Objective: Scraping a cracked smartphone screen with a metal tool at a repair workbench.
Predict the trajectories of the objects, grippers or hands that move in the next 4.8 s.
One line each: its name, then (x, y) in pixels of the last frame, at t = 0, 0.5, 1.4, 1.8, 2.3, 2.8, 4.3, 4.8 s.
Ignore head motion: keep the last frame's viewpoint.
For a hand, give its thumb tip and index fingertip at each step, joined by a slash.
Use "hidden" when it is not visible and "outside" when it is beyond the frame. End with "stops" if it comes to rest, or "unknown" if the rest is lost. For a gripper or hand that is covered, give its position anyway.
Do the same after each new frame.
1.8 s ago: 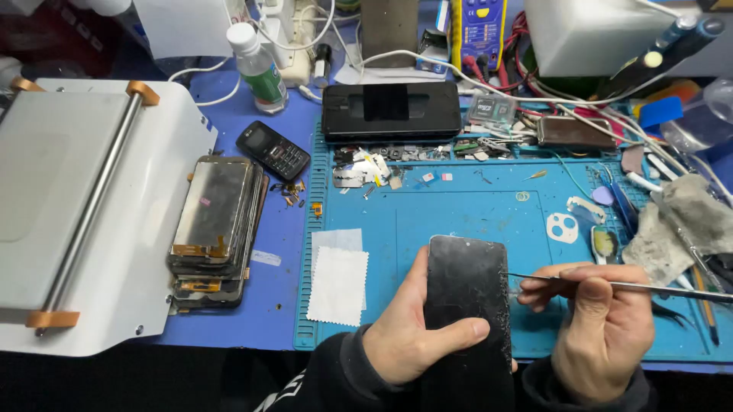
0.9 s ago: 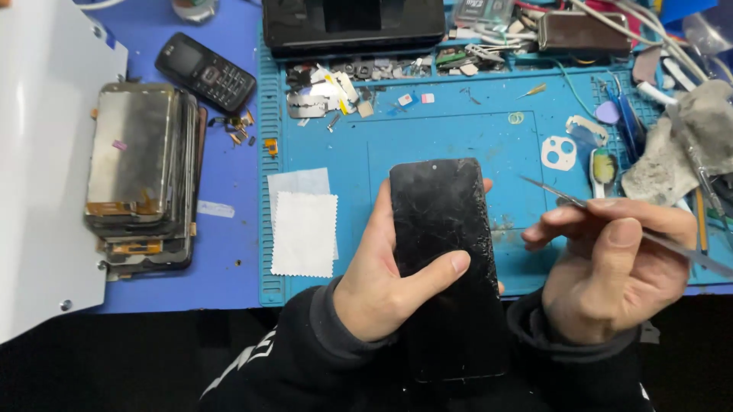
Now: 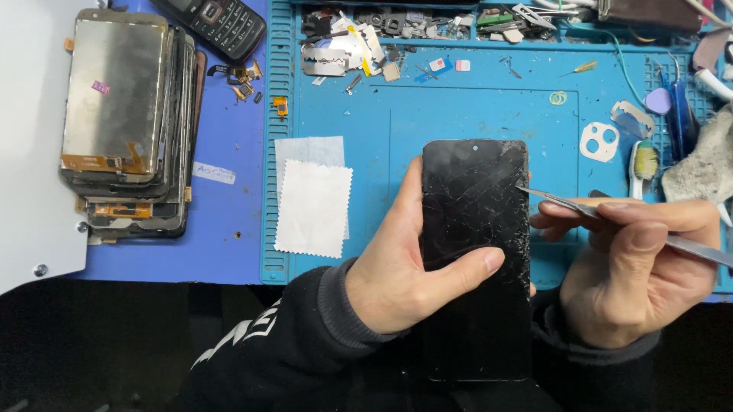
cracked black smartphone: (476, 260) (475, 260) (476, 263) (477, 262) (478, 265) (478, 264) (480, 274) (475, 267)
metal scalpel: (630, 227) (630, 245) (637, 249) (638, 248) (641, 250) (638, 250) (660, 257) (649, 252)
left hand: (495, 261)/(477, 165) (493, 259)/(475, 167) (493, 262)/(475, 154) (495, 261)/(480, 160) (493, 267)/(482, 165) (495, 264)/(479, 167) (498, 269)/(495, 172) (492, 269)/(484, 164)
right hand: (639, 233)/(618, 225) (621, 239)/(609, 235) (633, 239)/(618, 236) (624, 248)/(619, 238) (635, 239)/(620, 229) (630, 240)/(618, 232) (634, 239)/(617, 230) (647, 237)/(626, 237)

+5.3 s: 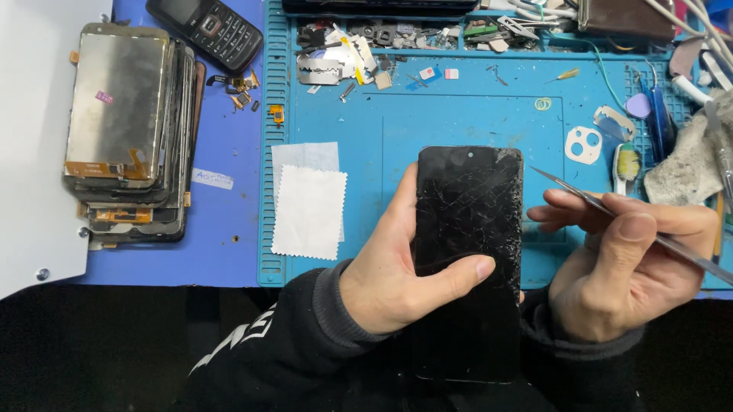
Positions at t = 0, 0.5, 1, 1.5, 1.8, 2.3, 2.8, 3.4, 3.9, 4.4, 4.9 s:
metal scalpel: (639, 228) (631, 233) (632, 233) (623, 231) (618, 232) (626, 221) (627, 224) stops
right hand: (633, 225)/(617, 223) (647, 240)/(605, 227) (659, 241)/(616, 229) (638, 231)/(604, 219) (625, 232)/(608, 225) (631, 217)/(609, 218) (634, 225)/(608, 224) (629, 223)/(601, 225) (647, 229)/(621, 218) (631, 225)/(607, 222) (638, 222)/(615, 213)

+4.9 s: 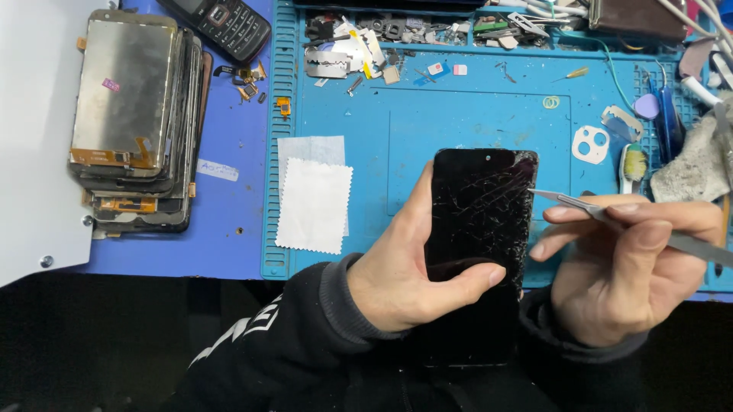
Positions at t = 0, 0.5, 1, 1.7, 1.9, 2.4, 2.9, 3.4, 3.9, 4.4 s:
metal scalpel: (641, 229) (645, 223) (643, 208) (643, 207) (643, 206) (641, 206) (640, 204) (639, 206) (636, 216) (629, 243)
left hand: (495, 277)/(483, 163) (501, 283)/(500, 178) (501, 281)/(497, 173) (499, 280)/(496, 178) (498, 278)/(495, 175) (500, 276)/(495, 179) (500, 276)/(490, 171) stops
right hand: (655, 224)/(630, 213) (668, 220)/(622, 224) (636, 203)/(625, 198) (639, 201)/(614, 211) (632, 202)/(609, 209) (631, 203)/(611, 207) (621, 190)/(610, 204) (618, 193)/(613, 205) (604, 203)/(615, 210) (595, 223)/(620, 232)

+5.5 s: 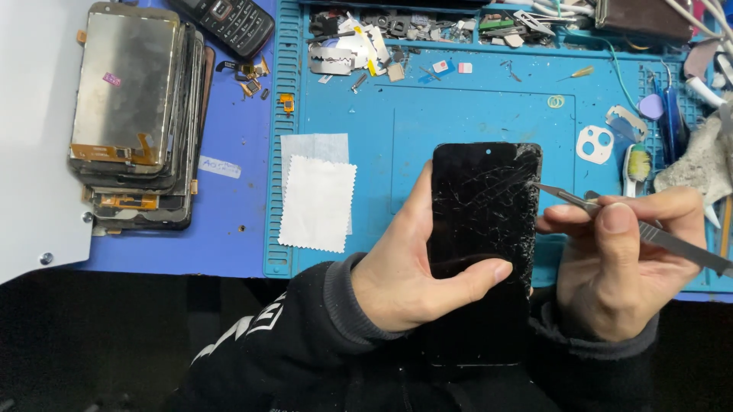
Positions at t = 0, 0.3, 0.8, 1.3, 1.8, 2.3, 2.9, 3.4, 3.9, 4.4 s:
cracked black smartphone: (481, 256) (483, 258) (482, 265) (493, 261) (501, 273) (507, 278) (507, 279) (510, 280) (501, 279) (489, 273)
metal scalpel: (637, 228) (645, 226) (641, 223) (658, 223) (664, 222) (671, 224) (668, 220) (675, 210) (689, 213) (670, 215)
left hand: (501, 273)/(488, 161) (503, 276)/(488, 169) (503, 275)/(496, 172) (515, 270)/(514, 166) (527, 279)/(527, 160) (536, 289)/(542, 170) (534, 287)/(543, 170) (536, 289)/(547, 169) (527, 282)/(526, 162) (512, 280)/(503, 171)
right hand: (616, 209)/(619, 222) (628, 209)/(618, 227) (615, 210)/(609, 225) (628, 218)/(615, 222) (643, 210)/(613, 193) (655, 209)/(619, 206) (654, 205)/(616, 208) (667, 198)/(646, 200) (691, 206)/(682, 205) (655, 201)/(675, 204)

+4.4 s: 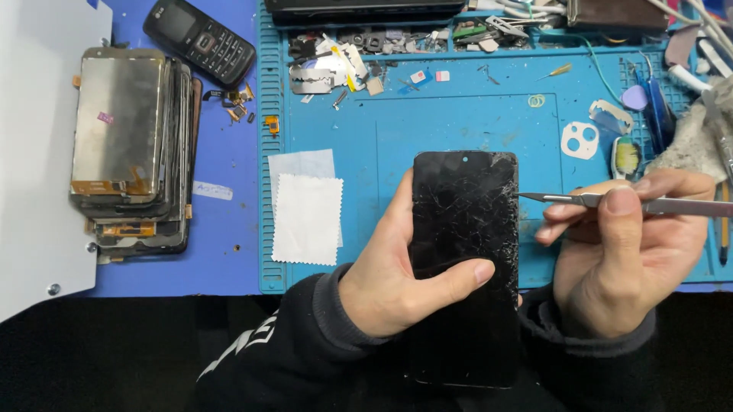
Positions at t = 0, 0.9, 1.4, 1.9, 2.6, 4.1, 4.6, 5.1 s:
cracked black smartphone: (464, 268) (460, 263) (455, 276) (459, 273) (456, 259) (449, 255) stops
metal scalpel: (636, 205) (614, 205) (613, 206) (616, 201) (640, 200) (596, 235) (595, 229) (593, 239)
left hand: (484, 272)/(470, 173) (480, 269)/(464, 173) (475, 275)/(472, 184) (478, 273)/(468, 178) (476, 249)/(467, 162) (469, 250)/(443, 163) (467, 251)/(444, 166) (465, 255)/(445, 165)
right hand: (620, 192)/(640, 194) (604, 197)/(624, 196) (600, 197)/(621, 196) (599, 190)/(611, 204) (626, 188)/(631, 198) (568, 224)/(583, 222) (586, 219)/(599, 221) (588, 227)/(586, 218)

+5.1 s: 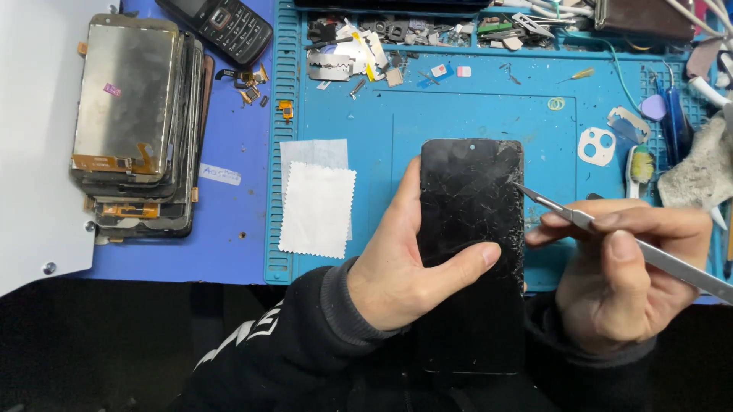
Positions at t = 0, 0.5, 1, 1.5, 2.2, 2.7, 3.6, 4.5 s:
cracked black smartphone: (473, 255) (473, 261) (477, 257) (475, 256) (484, 266) (492, 271) (483, 246) (487, 270)
metal scalpel: (628, 243) (632, 236) (638, 244) (672, 227) (589, 224) (593, 237) (593, 214) (676, 268)
left hand: (492, 254)/(474, 152) (494, 260)/(481, 165) (497, 259)/(482, 163) (498, 257)/(481, 160) (505, 266)/(507, 173) (515, 281)/(513, 191) (502, 234)/(478, 121) (515, 258)/(511, 154)
right hand: (625, 230)/(621, 219) (643, 227)/(631, 208) (635, 231)/(623, 228) (680, 227)/(639, 222) (544, 196)/(564, 180) (543, 215)/(563, 204) (549, 203)/(562, 189) (655, 230)/(669, 171)

